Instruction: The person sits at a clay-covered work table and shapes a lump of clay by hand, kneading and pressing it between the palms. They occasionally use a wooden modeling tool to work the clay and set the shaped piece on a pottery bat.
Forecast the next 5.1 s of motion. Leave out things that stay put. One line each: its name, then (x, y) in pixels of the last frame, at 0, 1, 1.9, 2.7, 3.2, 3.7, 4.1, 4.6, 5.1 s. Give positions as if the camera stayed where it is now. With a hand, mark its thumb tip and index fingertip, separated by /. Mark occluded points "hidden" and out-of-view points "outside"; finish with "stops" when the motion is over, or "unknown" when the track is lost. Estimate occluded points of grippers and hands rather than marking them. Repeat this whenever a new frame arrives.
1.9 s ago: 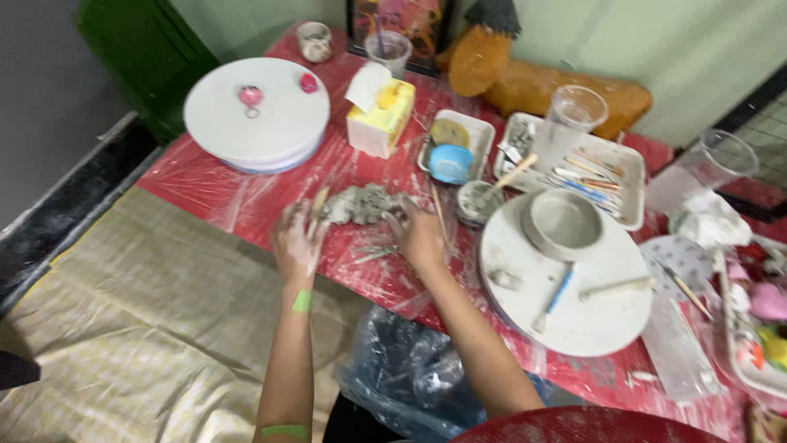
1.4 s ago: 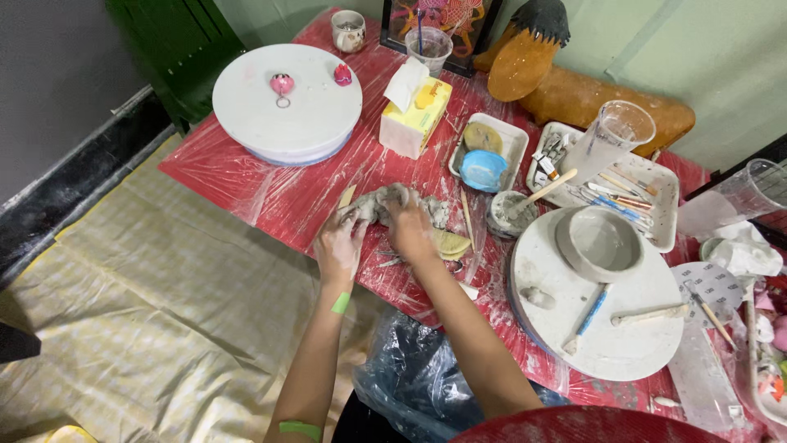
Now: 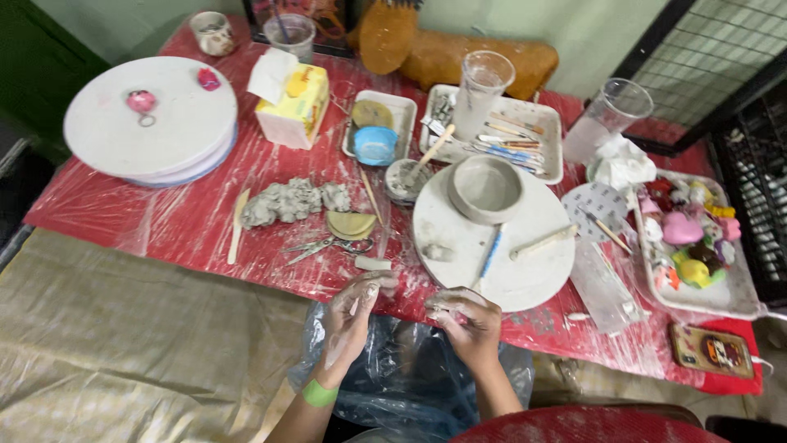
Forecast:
small shaped gray clay piece: (438, 252) (438, 252) (366, 402) outside outside outside outside outside outside
left hand: (376, 287)/(394, 285) outside outside/(374, 441) outside outside outside outside outside outside
right hand: (435, 309)/(431, 304) outside outside outside outside outside outside outside outside

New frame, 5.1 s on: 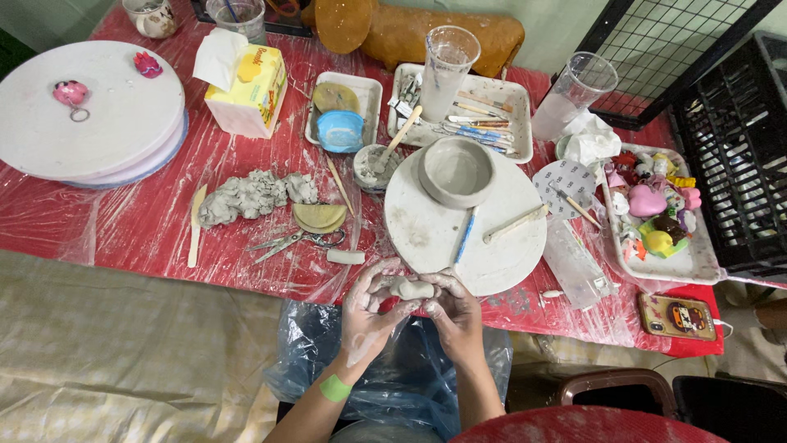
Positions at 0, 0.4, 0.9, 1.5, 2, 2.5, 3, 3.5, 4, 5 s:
small shaped gray clay piece: (413, 289) (410, 288) (412, 271) (398, 269) (394, 280) (402, 317) (410, 340) (414, 339) (417, 345) (429, 349)
blue-handled modeling tool: (465, 237) (465, 237) (465, 237) (467, 213) (486, 266) (509, 333) (524, 367) (521, 377) (525, 370) (530, 374)
left hand: (415, 308)/(396, 263) (414, 304)/(397, 260) (409, 287)/(397, 252) (398, 283)/(379, 239) (394, 293)/(386, 253) (419, 338)/(394, 275) (430, 358)/(400, 300) (430, 353)/(403, 303) (435, 359)/(408, 309) (444, 360)/(417, 314)
right hand: (424, 304)/(424, 280) (418, 305)/(431, 280) (440, 282)/(442, 251) (440, 243)/(433, 224) (473, 271)/(479, 255) (480, 334)/(487, 327) (469, 351)/(495, 349) (462, 361)/(487, 359) (467, 354)/(492, 352) (471, 346)/(490, 349)

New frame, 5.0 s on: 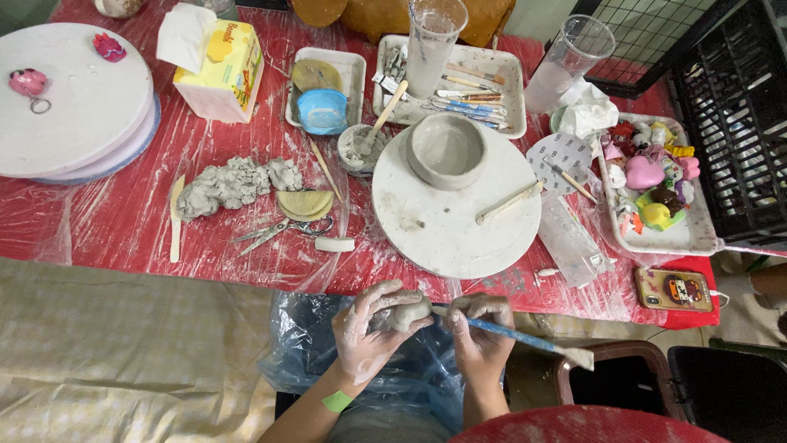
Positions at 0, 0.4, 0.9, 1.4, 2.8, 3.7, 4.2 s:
small shaped gray clay piece: (409, 314) (410, 301) (412, 310) (385, 230) (416, 313) (447, 336) (440, 341)
blue-handled modeling tool: (512, 333) (525, 325) (522, 347) (466, 241) (521, 312) (546, 347) (541, 341)
left hand: (426, 324)/(395, 279) (425, 318)/(398, 259) (427, 319)/(397, 272) (394, 242)/(376, 195) (425, 313)/(418, 287) (443, 330)/(439, 306) (441, 332)/(436, 309)
right hand: (453, 309)/(472, 312) (467, 314)/(486, 306) (458, 323)/(467, 314) (477, 269)/(481, 251) (490, 309)/(499, 294) (480, 328)/(512, 322) (480, 326)/(510, 320)

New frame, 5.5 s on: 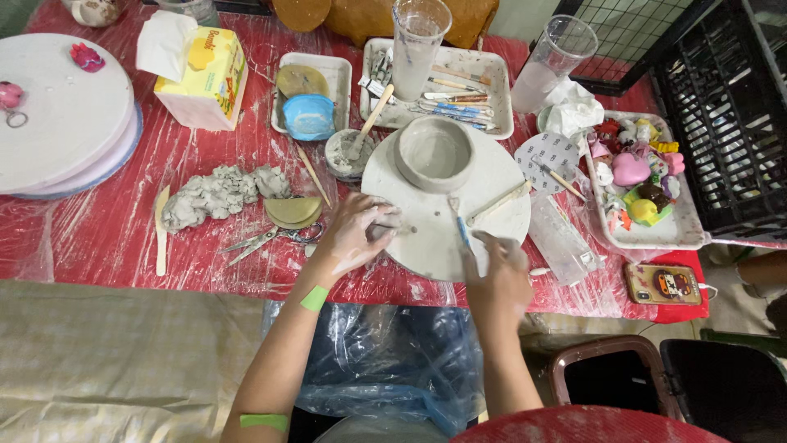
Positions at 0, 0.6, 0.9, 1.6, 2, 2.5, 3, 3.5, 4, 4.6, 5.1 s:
small shaped gray clay piece: (387, 221) (365, 191) stops
blue-handled modeling tool: (464, 234) (450, 217) stops
left hand: (393, 234)/(396, 212) (387, 257)/(383, 234) (390, 279)/(390, 264) (388, 292)/(386, 285) (332, 209)/(326, 196) (359, 114)/(359, 116) (359, 131)/(362, 127) (391, 268)/(389, 253) (393, 292)/(390, 277) (392, 294)/(398, 279) (385, 251)/(380, 242)
right hand: (468, 254)/(479, 237) (431, 265)/(426, 256) (427, 281)/(421, 274) (407, 289)/(402, 278) (431, 277)/(423, 264) (432, 288)/(425, 277) (419, 282)/(413, 271) (403, 270)/(410, 254) (409, 287)/(408, 275) (413, 287)/(417, 276) (407, 268)/(401, 249)

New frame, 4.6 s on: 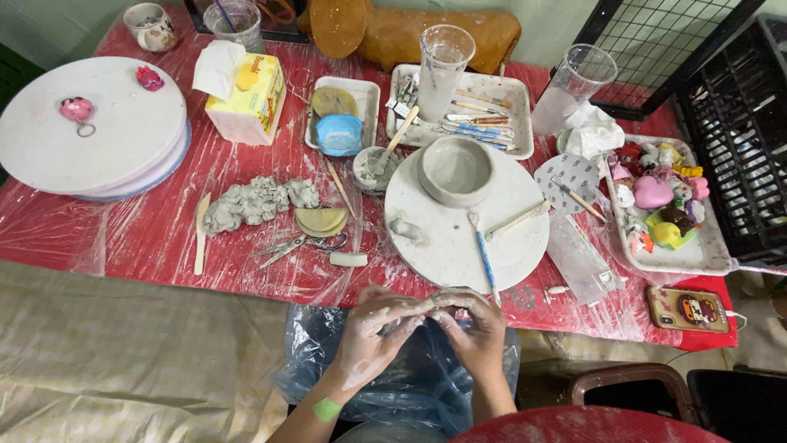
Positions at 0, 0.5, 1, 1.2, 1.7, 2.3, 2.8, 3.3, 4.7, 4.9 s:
left hand: (418, 320)/(425, 306) (412, 276)/(407, 267) (364, 152)/(364, 152) (351, 158)/(352, 155) (388, 256)/(397, 251) (382, 284)/(380, 271) (241, 195)/(222, 170) (256, 190)/(238, 171) stops
right hand: (438, 313)/(442, 302) (431, 294)/(426, 274) (429, 271)/(427, 258) (426, 269)/(423, 257) (407, 279)/(417, 255) (394, 283)/(388, 266) (271, 170)/(275, 162) (278, 172)/(280, 153) (283, 168)/(275, 158) (292, 169)/(267, 153)

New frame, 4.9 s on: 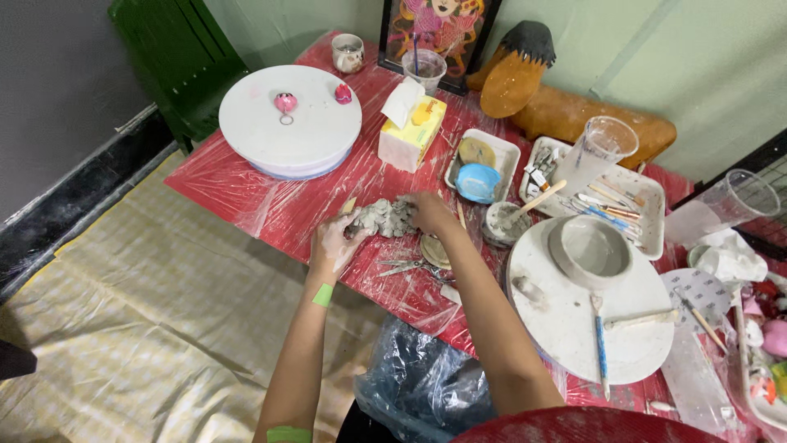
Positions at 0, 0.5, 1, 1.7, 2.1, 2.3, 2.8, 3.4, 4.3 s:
left hand: (374, 225)/(362, 203) (369, 228)/(357, 206) (369, 229)/(357, 206) (367, 229)/(355, 205) (362, 229)/(350, 207) (362, 228)/(350, 206) (359, 226)/(341, 197) (414, 280)/(426, 262) (329, 237)/(329, 223)
right hand: (407, 214)/(390, 193) (391, 212)/(389, 200) (397, 210)/(391, 187) (394, 205)/(388, 198) (390, 216)/(390, 209) (395, 208)/(391, 203) (394, 211)/(387, 199) (427, 277)/(423, 245) (368, 231)/(369, 203)

